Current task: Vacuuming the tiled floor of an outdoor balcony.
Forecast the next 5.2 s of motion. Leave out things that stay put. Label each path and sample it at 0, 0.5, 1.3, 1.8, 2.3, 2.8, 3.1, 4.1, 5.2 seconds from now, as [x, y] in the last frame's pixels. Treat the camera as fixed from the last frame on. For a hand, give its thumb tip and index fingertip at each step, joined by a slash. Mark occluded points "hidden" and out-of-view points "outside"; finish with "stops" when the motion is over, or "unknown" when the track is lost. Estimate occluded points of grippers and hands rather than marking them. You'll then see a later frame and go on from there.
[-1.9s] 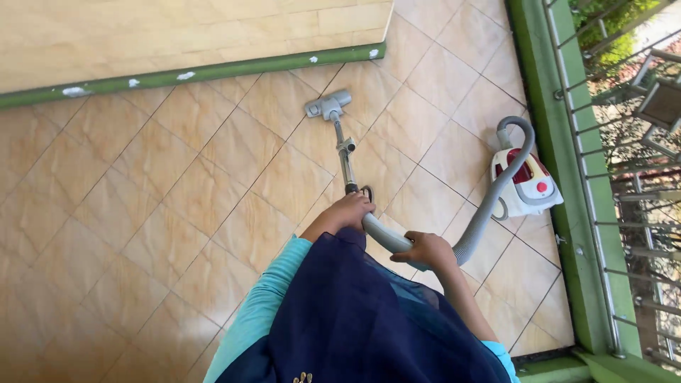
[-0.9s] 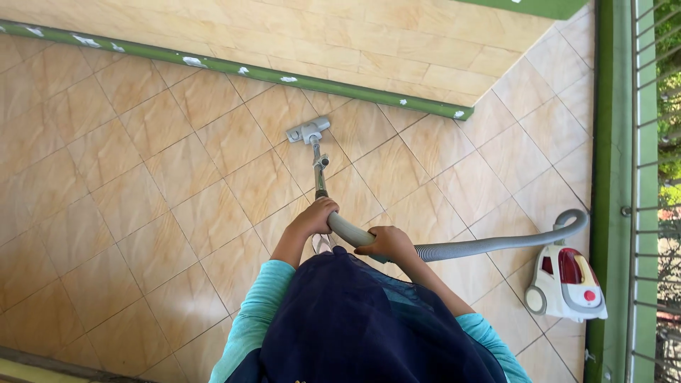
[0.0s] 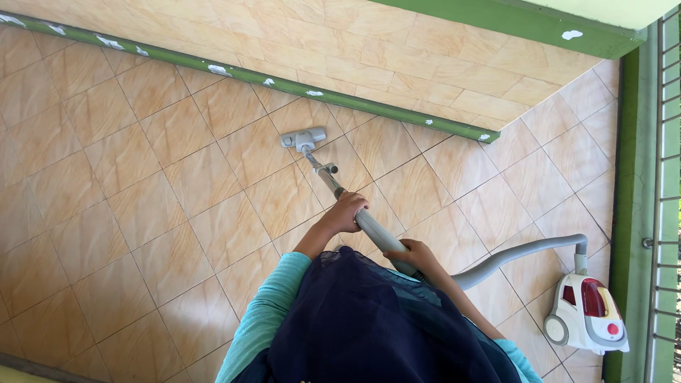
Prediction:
grey vacuum wand with floor nozzle and hose: [332, 185] [358, 196] [445, 265] [431, 239] [448, 259] [454, 251] [468, 267] [337, 243] [280, 184]
left hand: [363, 224]/[367, 208] [395, 233]/[397, 219] [482, 305]/[491, 296] [443, 269]/[448, 259] [469, 303]/[473, 292] [465, 285]/[471, 275] [480, 311]/[485, 302] [370, 272]/[372, 263] [321, 218]/[322, 205]
right hand: [387, 255]/[393, 252] [436, 291]/[452, 269] outside/[531, 361] [468, 339]/[473, 320] [506, 380]/[512, 359] [497, 364]/[500, 348] outside/[521, 374] [435, 313]/[428, 291] [368, 243]/[370, 224]

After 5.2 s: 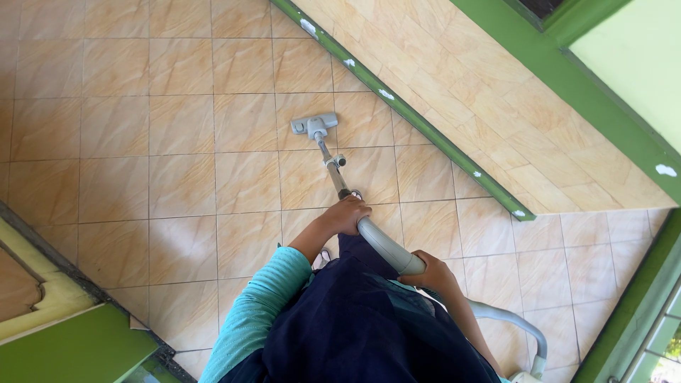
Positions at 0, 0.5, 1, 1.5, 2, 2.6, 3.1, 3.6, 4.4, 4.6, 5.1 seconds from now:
grey vacuum wand with floor nozzle and hose: [338, 181] [322, 106] [322, 83] [293, 52] outside [256, 6] [266, 56] [265, 83] [272, 60] [271, 58] [269, 94]
white and red vacuum canister: [526, 379] hidden hidden hidden hidden hidden [404, 237] [490, 379] stops
left hand: [359, 230]/[366, 219] [339, 147]/[344, 135] [343, 127]/[349, 113] [319, 98]/[325, 86] [262, 44]/[268, 24] [279, 57]/[286, 45] [275, 110]/[282, 105] [272, 134]/[280, 130] [266, 110]/[276, 108] [261, 109]/[271, 108] [240, 145]/[256, 145]
right hand: [399, 281]/[405, 262] [382, 171]/[387, 160] [391, 143]/[391, 128] [361, 104]/[358, 92] [287, 52]/[292, 47] [298, 76]/[309, 73] [266, 140]/[285, 139] [250, 170]/[270, 170] [225, 129]/[246, 136] [218, 129]/[244, 135] [184, 168]/[214, 182]

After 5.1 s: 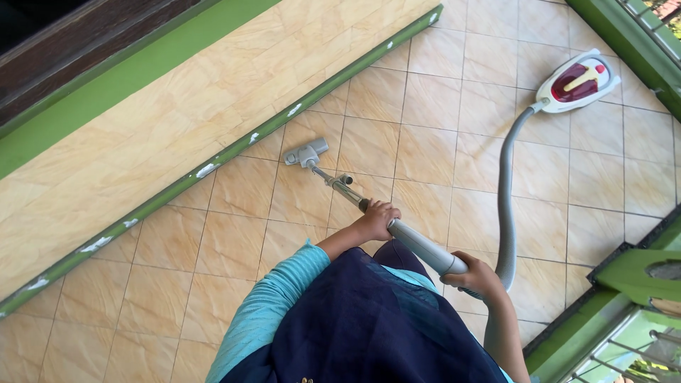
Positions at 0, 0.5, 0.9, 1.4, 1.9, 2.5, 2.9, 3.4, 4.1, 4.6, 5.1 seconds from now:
grey vacuum wand with floor nozzle and hose: [353, 197] [354, 167] [405, 152] [485, 140] [481, 115] [501, 55] [508, 28] [516, 8] outside outside outside
left hand: [393, 237]/[399, 220] [379, 201]/[387, 190] [435, 181]/[444, 171] [513, 175]/[525, 164] [498, 152]/[507, 141] [511, 99]/[520, 90] [517, 71]/[529, 62] [515, 52]/[531, 40] [557, 25]/[571, 11] [598, 27]/[612, 16] [601, 22]/[614, 17]
right hand: [443, 279]/[446, 260] [423, 243]/[428, 226] [496, 216]/[494, 206] [572, 219]/[571, 209] [550, 192]/[550, 182] [545, 128]/[551, 125] [542, 98]/[553, 99] [530, 79]/[542, 84] [594, 32]/[598, 40] [643, 16]/[645, 31] [644, 15]/[643, 31]

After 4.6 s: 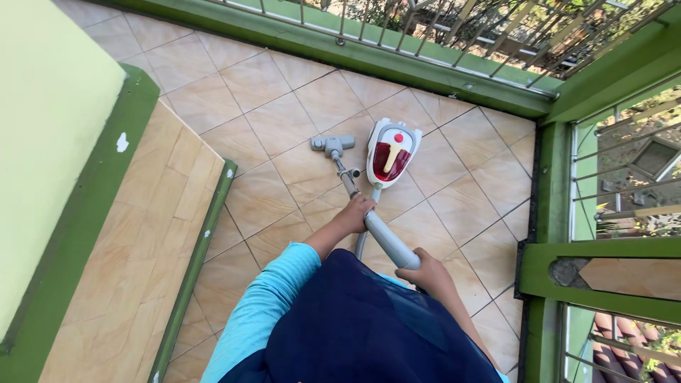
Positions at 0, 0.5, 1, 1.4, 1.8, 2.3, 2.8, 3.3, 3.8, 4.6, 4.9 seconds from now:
grey vacuum wand with floor nozzle and hose: [350, 186] [353, 162] [335, 95] [336, 82] [356, 73] [354, 63] [353, 67] [358, 103] [359, 170] [313, 178] [319, 207]
left hand: [371, 222]/[375, 206] [371, 202]/[378, 192] [346, 136]/[358, 128] [350, 120]/[359, 113] [367, 114]/[373, 109] [358, 102]/[367, 98] [358, 106]/[366, 103] [361, 142]/[373, 138] [370, 210]/[381, 204] [326, 216]/[336, 206] [338, 246]/[350, 235]
right hand: [398, 274]/[410, 263] [399, 244]/[409, 238] [366, 161]/[377, 161] [367, 143]/[382, 144] [373, 134]/[388, 142] [364, 121]/[377, 128] [367, 124]/[381, 132] [381, 174]/[393, 177] [407, 266]/[419, 256] [360, 258]/[373, 248] [388, 295]/[398, 277]

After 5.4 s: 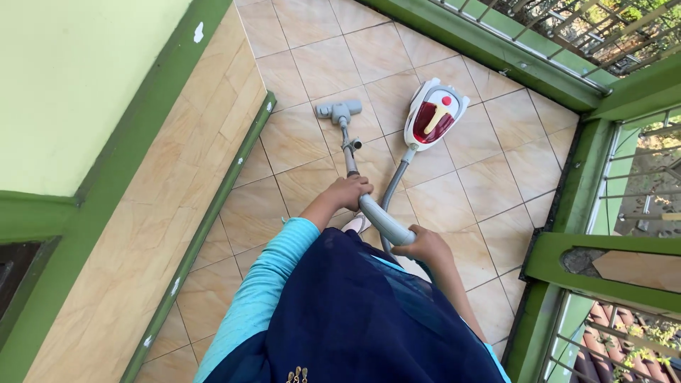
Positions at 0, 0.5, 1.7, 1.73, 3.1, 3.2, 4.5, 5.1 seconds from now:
grey vacuum wand with floor nozzle and hose: [350, 163] [359, 211] [432, 225] [434, 226] [420, 241] [420, 251] [356, 196] [408, 241]
left hand: [358, 205]/[368, 195] [368, 259]/[379, 248] [444, 271]/[454, 265] [444, 271]/[455, 264] [438, 280]/[440, 262] [446, 292]/[446, 273] [386, 225]/[385, 210] [450, 254]/[444, 241]
right hand: [394, 254]/[405, 240] [402, 320]/[416, 302] [488, 326]/[495, 308] [490, 325]/[497, 308] [507, 319]/[501, 295] [516, 329]/[509, 302] [447, 247]/[442, 226] [527, 262]/[508, 237]

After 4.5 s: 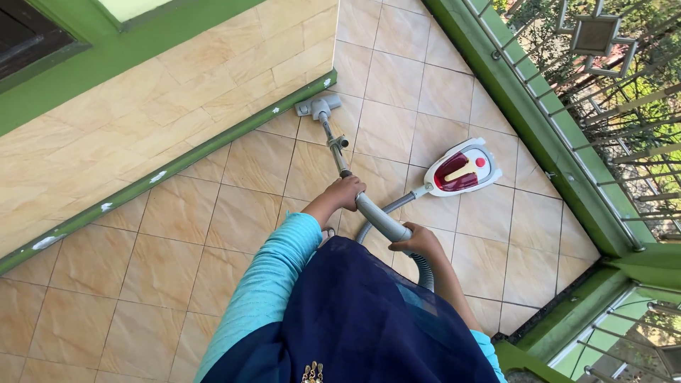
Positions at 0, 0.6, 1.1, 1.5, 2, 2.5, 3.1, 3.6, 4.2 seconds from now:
grey vacuum wand with floor nozzle and hose: [342, 163] [361, 223] [375, 316] [347, 321] [294, 315] [227, 345] outside outside outside
left hand: [354, 207]/[361, 195] [392, 262]/[393, 248] [423, 345]/[420, 332] [401, 341]/[400, 328] [344, 332]/[342, 320] [291, 351]/[287, 341] outside outside/[179, 382] [104, 363]/[96, 352]
right hand: [391, 249]/[399, 233] [453, 301]/[451, 273] [504, 373]/[487, 340] [449, 361]/[440, 330] [391, 356]/[384, 323] [336, 369]/[329, 335] outside/[257, 378] outside/[206, 372] [100, 372]/[102, 347]

